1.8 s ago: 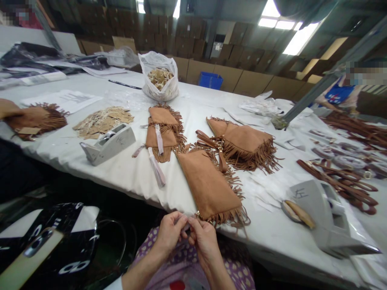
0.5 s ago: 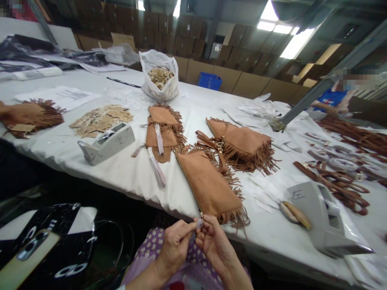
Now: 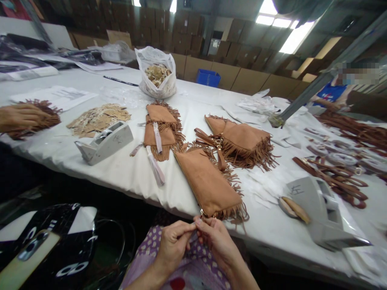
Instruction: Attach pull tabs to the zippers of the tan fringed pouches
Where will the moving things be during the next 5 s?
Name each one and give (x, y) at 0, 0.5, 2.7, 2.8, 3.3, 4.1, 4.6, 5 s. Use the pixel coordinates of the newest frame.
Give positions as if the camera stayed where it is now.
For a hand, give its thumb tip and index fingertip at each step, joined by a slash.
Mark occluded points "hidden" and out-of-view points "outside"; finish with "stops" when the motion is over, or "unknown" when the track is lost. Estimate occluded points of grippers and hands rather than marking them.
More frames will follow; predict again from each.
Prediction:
tan fringed pouch: (207, 183) (210, 181) hidden (218, 185) (210, 184) stops
white tissue pull-tab wrap: (195, 226) (192, 229) hidden (207, 227) (198, 230) (195, 230) (194, 230) (194, 225)
left hand: (192, 229)/(198, 230) (170, 264)/(183, 262) unknown
right hand: (195, 218)/(195, 224) (199, 218)/(198, 222) (372, 273)/(368, 278) (357, 276)/(353, 281) (203, 235)/(200, 243) (196, 224)/(199, 236) (196, 225)/(198, 234) (206, 231)/(206, 231)

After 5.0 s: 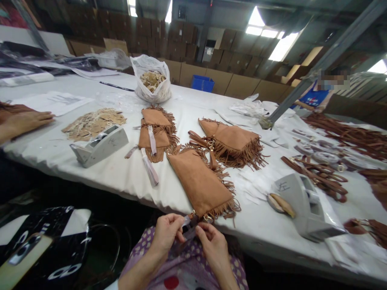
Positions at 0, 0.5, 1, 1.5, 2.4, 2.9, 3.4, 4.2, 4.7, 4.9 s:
tan fringed pouch: (200, 182) (200, 182) (200, 183) (201, 192) (199, 194) (165, 105) (167, 119) stops
tan fringed pouch: (236, 139) (236, 139) (236, 139) (236, 139) (236, 139) (236, 139) (246, 137) (235, 165) (228, 171) (225, 173)
white tissue pull-tab wrap: (186, 221) (189, 225) (190, 228) (189, 227) hidden hidden hidden hidden hidden hidden
white tissue pull-tab wrap: hidden hidden hidden hidden hidden hidden (231, 135) (231, 135) (213, 193) (218, 206)
left hand: (185, 216)/(185, 224) (186, 224)/(189, 226) (191, 227)/(188, 226) (186, 225)/(185, 220) (196, 207)/(191, 197) (159, 109)/(153, 104) (221, 153)/(213, 154) (188, 210)/(188, 207) unknown
right hand: (196, 225)/(197, 227) (191, 225)/(199, 216) (201, 220)/(196, 222) (203, 228)/(195, 227) (233, 216)/(229, 217) (266, 215)/(266, 213) (269, 216)/(268, 215) (256, 212)/(257, 204) (219, 198)/(210, 193) (220, 203)/(219, 212)

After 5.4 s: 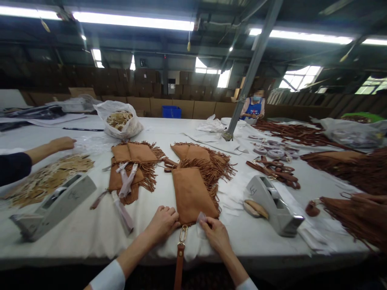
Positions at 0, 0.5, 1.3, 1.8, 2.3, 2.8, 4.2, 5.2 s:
tan fringed pouch: (193, 194) (173, 206) (172, 208) (173, 202) (173, 204) stops
white tissue pull-tab wrap: (201, 218) (206, 226) (211, 269) (216, 238) (210, 233) (207, 229) (175, 259) (179, 262)
left hand: (179, 222)/(178, 222) (189, 249)/(192, 261) (188, 246)/(188, 243) (196, 239)/(198, 233) (199, 244)/(198, 252) (197, 238)/(197, 248) (180, 255)/(181, 274) (183, 251)/(185, 264)
right hand: (202, 219)/(201, 226) (204, 226)/(204, 233) (209, 258)/(210, 259) (218, 228)/(218, 230) (212, 224)/(212, 225) (210, 219)/(210, 220) (189, 267)/(181, 251) (193, 252)/(184, 251)

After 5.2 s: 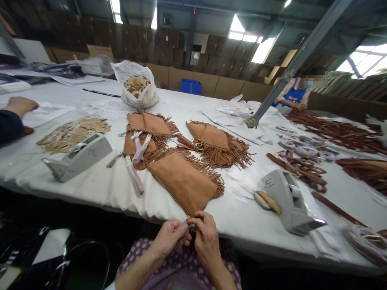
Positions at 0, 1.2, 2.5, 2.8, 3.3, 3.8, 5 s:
white tissue pull-tab wrap: (183, 230) (183, 234) (173, 231) (172, 231) (173, 229) (175, 227) (182, 229)
left hand: (189, 223)/(188, 233) (188, 220)/(187, 230) (174, 219)/(172, 231) (170, 216)/(173, 230) (174, 221)/(171, 231) (172, 218)/(176, 228) (178, 234)/(186, 233)
right hand: (198, 225)/(189, 223) (195, 216)/(194, 222) unknown

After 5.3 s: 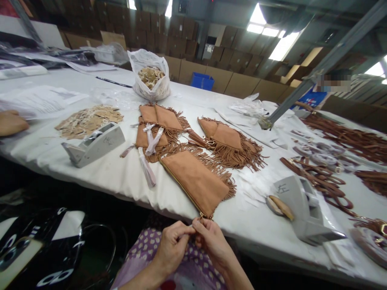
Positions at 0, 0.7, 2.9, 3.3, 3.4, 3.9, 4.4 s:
left hand: (189, 232)/(198, 232) (195, 221)/(193, 234) unknown
right hand: (193, 218)/(195, 227) (195, 221)/(197, 225) (345, 262)/(345, 272) (234, 250)/(229, 254) (207, 241)/(203, 248) (194, 228)/(194, 241) (194, 229)/(193, 241)

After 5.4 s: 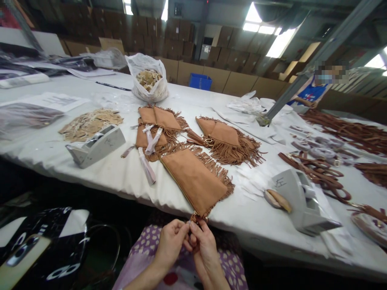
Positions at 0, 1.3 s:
right hand: (191, 221)/(194, 218) (200, 220)/(197, 222)

